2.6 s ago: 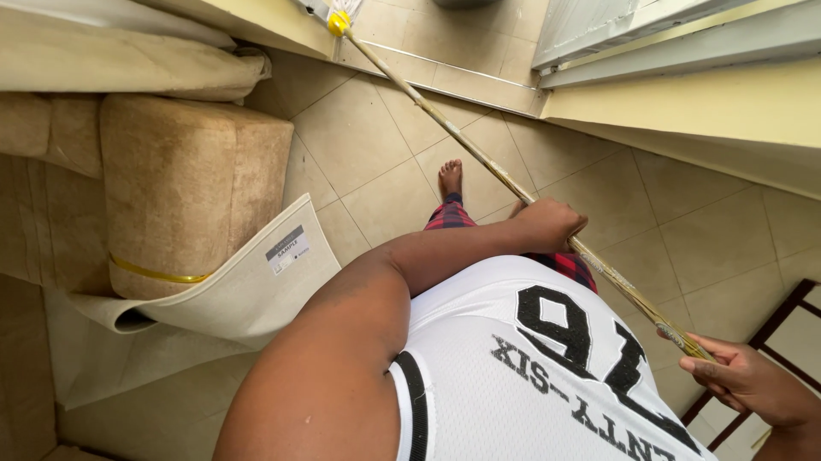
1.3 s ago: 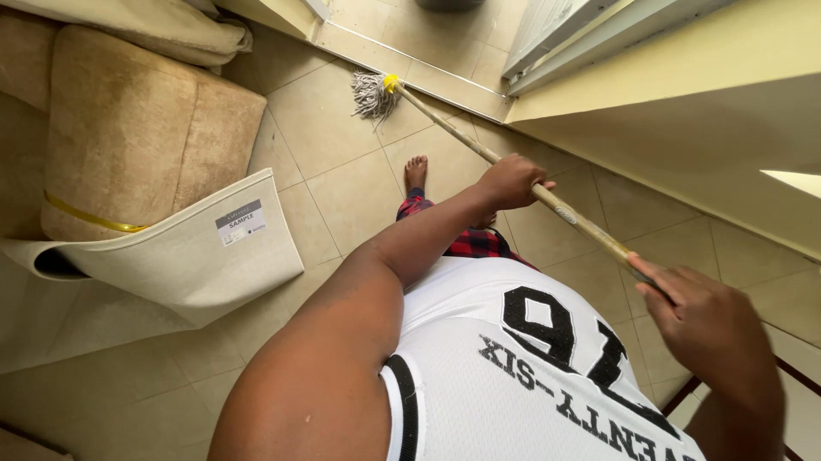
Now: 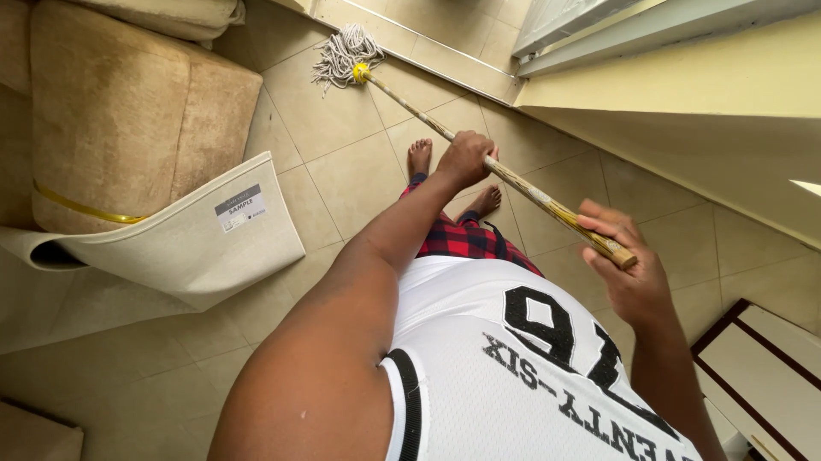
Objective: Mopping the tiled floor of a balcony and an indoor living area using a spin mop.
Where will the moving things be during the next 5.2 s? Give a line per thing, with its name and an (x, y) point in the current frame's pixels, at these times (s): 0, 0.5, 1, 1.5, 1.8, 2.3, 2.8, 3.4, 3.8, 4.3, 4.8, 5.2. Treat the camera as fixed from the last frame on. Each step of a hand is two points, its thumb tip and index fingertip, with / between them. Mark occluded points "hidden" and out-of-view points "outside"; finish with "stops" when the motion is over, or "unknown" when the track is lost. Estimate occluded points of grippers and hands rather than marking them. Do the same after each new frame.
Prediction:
string mop with long wooden handle: (440, 131) (427, 118) (494, 149) (425, 116) (378, 80) (386, 72) (389, 90) (439, 60) outside outside outside outside
left hand: (496, 153)/(485, 160) (485, 139)/(468, 141) (571, 176)/(557, 179) (504, 159)/(499, 157) (463, 108)/(456, 112) (471, 95)/(464, 99) (461, 125)/(467, 120) (506, 56)/(510, 51) (664, 18)/(666, 2) outside outside outside
right hand: (579, 254)/(575, 223) (561, 184)/(559, 193) (692, 242)/(686, 256) (683, 214)/(655, 245) (564, 145)/(551, 171) (525, 102)/(519, 125) (530, 135)/(542, 155) (785, 61)/(741, 102) outside outside outside outside

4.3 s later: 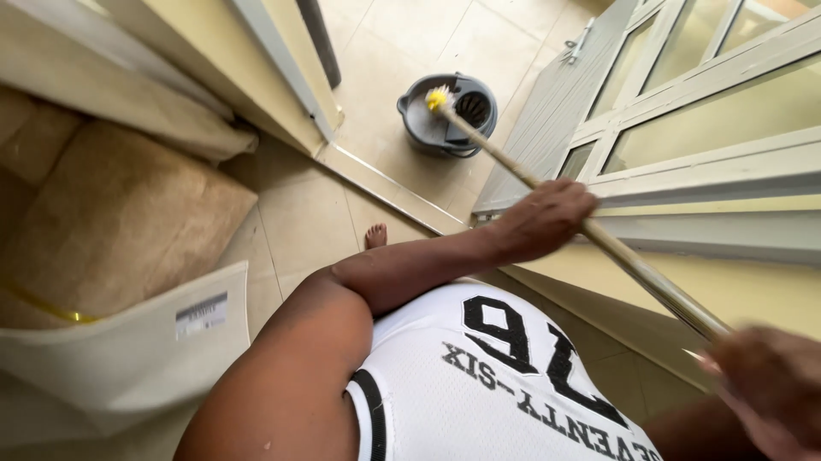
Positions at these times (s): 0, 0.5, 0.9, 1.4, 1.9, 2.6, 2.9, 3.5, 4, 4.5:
string mop with long wooden handle: (523, 177) (455, 162) (510, 115) (488, 134) (519, 98) (496, 8) outside outside outside outside
left hand: (589, 219)/(577, 214) (451, 170)/(456, 158) (499, 129)/(502, 117) (467, 130)/(471, 130) (487, 104)/(491, 104) (468, 53)/(471, 44) (472, 34)/(470, 36) outside outside outside
right hand: (751, 398)/(741, 386) (448, 178)/(458, 195) (557, 113)/(549, 135) (479, 121)/(479, 129) (512, 70)/(511, 93) outside outside outside outside outside

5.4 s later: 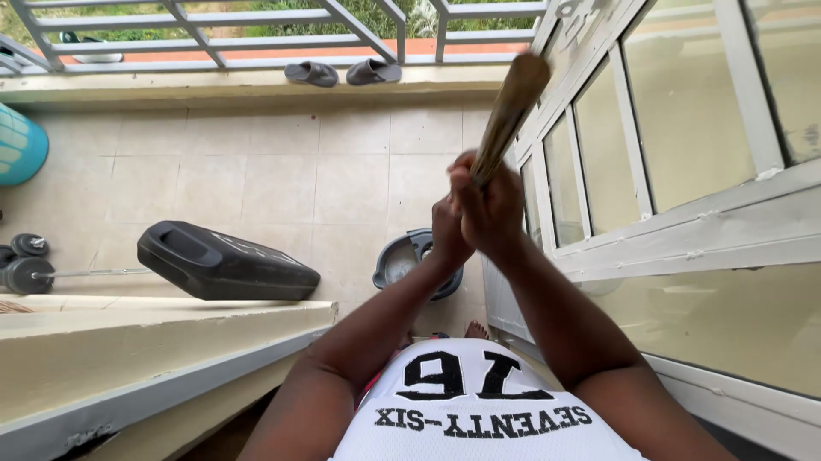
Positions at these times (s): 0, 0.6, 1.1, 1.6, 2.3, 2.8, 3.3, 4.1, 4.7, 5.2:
string mop with long wooden handle: (481, 173) (475, 210) (476, 210) (500, 171) (492, 201) (482, 234) (514, 212) (483, 234) (502, 233) (472, 241)
left hand: (486, 202)/(476, 201) (495, 219)/(496, 212) (498, 221)/(500, 210) (491, 217)/(483, 214) (489, 239)/(494, 220) (496, 229)/(480, 234) (512, 233)/(514, 211) (496, 247)/(487, 247) (510, 227)/(497, 232) (492, 246)/(490, 242)
right hand: (458, 176)/(456, 179) (458, 174)/(479, 196) (468, 153)/(488, 186) (468, 150)/(478, 173) (455, 187)/(474, 216) (501, 167)/(506, 202) (476, 239)/(506, 235) (490, 190)/(504, 225) (525, 183)/(526, 200) (465, 227)/(481, 237)

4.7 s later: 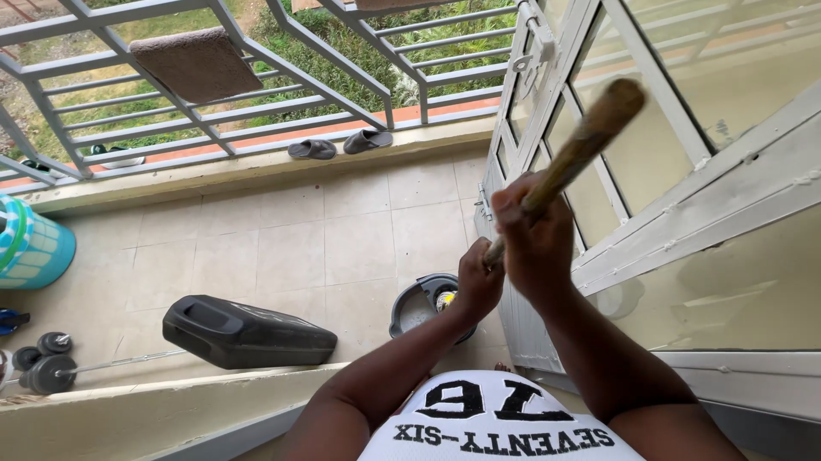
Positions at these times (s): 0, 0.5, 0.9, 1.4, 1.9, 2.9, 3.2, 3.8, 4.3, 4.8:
string mop with long wooden handle: (494, 255) (471, 271) (467, 266) (474, 266) (479, 243) (472, 269) (489, 261) (484, 253) (474, 266) (480, 271)
left hand: (505, 254)/(493, 260) (493, 276)/(490, 273) (482, 269)/(481, 276) (496, 274)/(488, 280) (491, 250)/(482, 249) (488, 270)/(483, 278) (507, 271)/(498, 277) (499, 258)/(490, 265) (489, 271)/(482, 272) (497, 276)/(494, 281)
right hand: (496, 201)/(502, 217) (458, 251)/(476, 261) (458, 220)/(475, 250) (476, 210)/(487, 243) (488, 181)/(496, 186) (462, 222)/(479, 250) (503, 195)/(509, 228) (489, 219)/(491, 223) (465, 221)/(486, 250) (489, 214)/(494, 250)

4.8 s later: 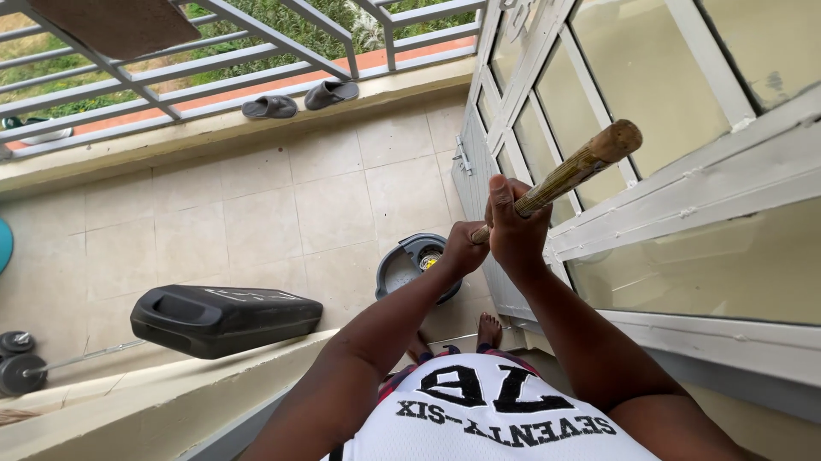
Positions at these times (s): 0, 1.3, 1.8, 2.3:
string mop with long wooden handle: (480, 236) (652, 436) outside outside
left hand: (494, 236)/(491, 241) (624, 409)/(603, 389) outside outside
right hand: (496, 178)/(501, 217) outside unknown

